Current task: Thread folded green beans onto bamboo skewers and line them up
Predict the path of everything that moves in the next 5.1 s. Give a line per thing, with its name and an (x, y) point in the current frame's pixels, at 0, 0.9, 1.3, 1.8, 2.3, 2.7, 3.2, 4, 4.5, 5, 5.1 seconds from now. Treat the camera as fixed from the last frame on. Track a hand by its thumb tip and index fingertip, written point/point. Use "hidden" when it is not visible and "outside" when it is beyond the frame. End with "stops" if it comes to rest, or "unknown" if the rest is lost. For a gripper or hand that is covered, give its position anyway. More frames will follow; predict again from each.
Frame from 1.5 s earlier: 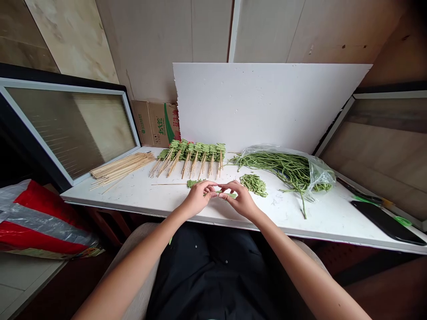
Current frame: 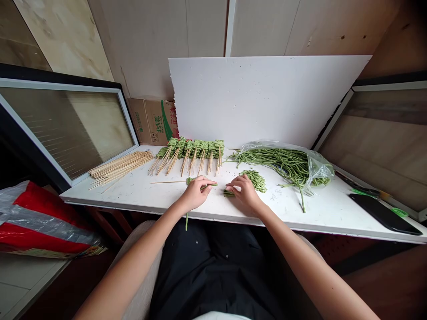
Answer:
long green bean: (189, 210) (209, 188) (217, 191) (216, 191) (194, 204) (215, 190) (214, 185) (212, 189) (209, 184) (215, 183) (215, 182)
left hand: (212, 186)/(218, 184) (221, 188)/(221, 188) (222, 189)/(222, 194) (220, 188)/(221, 195) (211, 183)/(218, 183) (216, 189)/(219, 181) (217, 186)/(218, 186) (219, 188)/(218, 195) (215, 186)/(218, 184) stops
right hand: (226, 185)/(226, 188) (223, 185)/(220, 187) (222, 188)/(221, 190) (225, 186)/(221, 189) (225, 189)/(226, 191) (220, 191)/(217, 185) (222, 186)/(220, 184) (224, 184)/(222, 188) (224, 189)/(226, 188) (224, 181)/(222, 182) (225, 180)/(223, 180)

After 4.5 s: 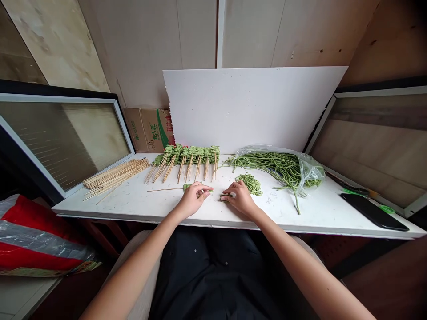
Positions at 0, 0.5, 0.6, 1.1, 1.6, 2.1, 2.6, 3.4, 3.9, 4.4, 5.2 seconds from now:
long green bean: (206, 191) (210, 189) (211, 189) (214, 198) (213, 195) (208, 197) (207, 193) (213, 193) (216, 198) (199, 191) hidden
left hand: (211, 193)/(213, 190) (215, 193)/(214, 187) (213, 191)/(213, 189) (213, 195)/(215, 202) (213, 193)/(215, 199) (215, 194)/(216, 202) (212, 195)/(215, 190) (216, 193)/(217, 194) (216, 196)/(218, 202) (202, 181)/(202, 185) (183, 187)/(184, 187)
right hand: (220, 195)/(222, 194) (219, 188)/(217, 189) (220, 186)/(219, 186) (216, 193)/(216, 198) (221, 191)/(215, 193) (224, 185)/(223, 188) (225, 188)/(222, 190) (219, 192)/(216, 193) (216, 195)/(218, 200) (222, 193)/(224, 194) (218, 189)/(217, 189)

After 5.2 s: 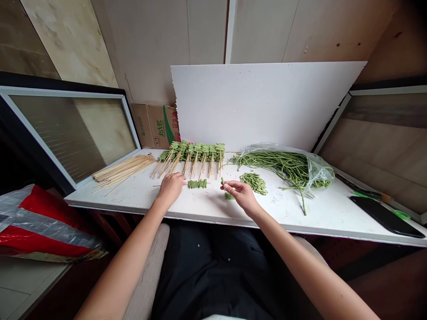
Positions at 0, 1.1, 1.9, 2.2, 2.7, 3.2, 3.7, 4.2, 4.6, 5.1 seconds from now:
bamboo skewer with green bean pieces: (191, 184) (210, 172) (216, 172) (217, 173) (217, 173) (219, 173) (220, 175) (218, 173) (218, 174) (221, 177)
short green bean piece: (222, 182) (244, 170) (248, 168) (249, 168) (246, 170) (247, 170) (245, 171) (242, 170) hidden hidden
left hand: (188, 183)/(189, 182) (193, 176)/(196, 176) (199, 178)/(201, 177) (199, 178)/(202, 178) (198, 178)/(202, 177) (200, 179)/(204, 178) (202, 180)/(205, 180) (200, 179)/(203, 178) (201, 180)/(203, 179) (204, 183)/(207, 183)
right hand: (223, 186)/(222, 186) (247, 168)/(242, 169) (251, 166)/(246, 166) (250, 167)/(246, 167) (248, 169)/(245, 169) (248, 168)/(246, 169) (245, 170)/(244, 170) (248, 170)/(242, 168) (238, 178)/(238, 177) (238, 176)/(239, 180)

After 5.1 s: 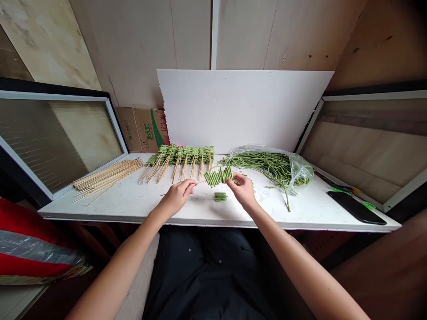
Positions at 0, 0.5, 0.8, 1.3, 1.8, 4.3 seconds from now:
right hand: (225, 178)/(227, 182) (227, 178)/(237, 164) (230, 175)/(244, 159) (231, 175)/(247, 161) (232, 176)/(243, 163) unknown

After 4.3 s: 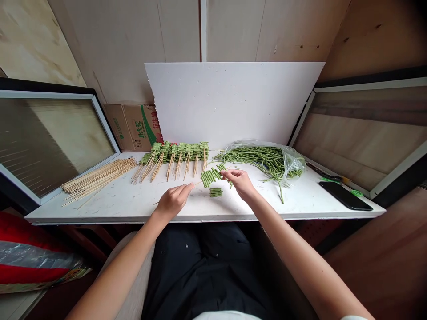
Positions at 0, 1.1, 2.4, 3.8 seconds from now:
bamboo skewer with green bean pieces: (206, 179) (205, 178) (188, 175) (197, 177)
left hand: (189, 190)/(195, 187) (188, 189)/(193, 186) (177, 181)/(180, 182) (185, 183)/(187, 185)

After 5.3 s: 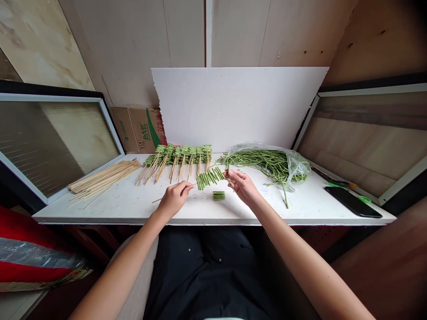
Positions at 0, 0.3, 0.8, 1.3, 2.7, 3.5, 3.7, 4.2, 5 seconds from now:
left hand: (190, 188)/(192, 190) (188, 187)/(192, 189) (185, 187)/(191, 190) (185, 186)/(191, 189) (184, 185)/(187, 188) (186, 187)/(189, 190) (185, 187)/(188, 190) (185, 186)/(189, 189) (180, 187)/(188, 190)

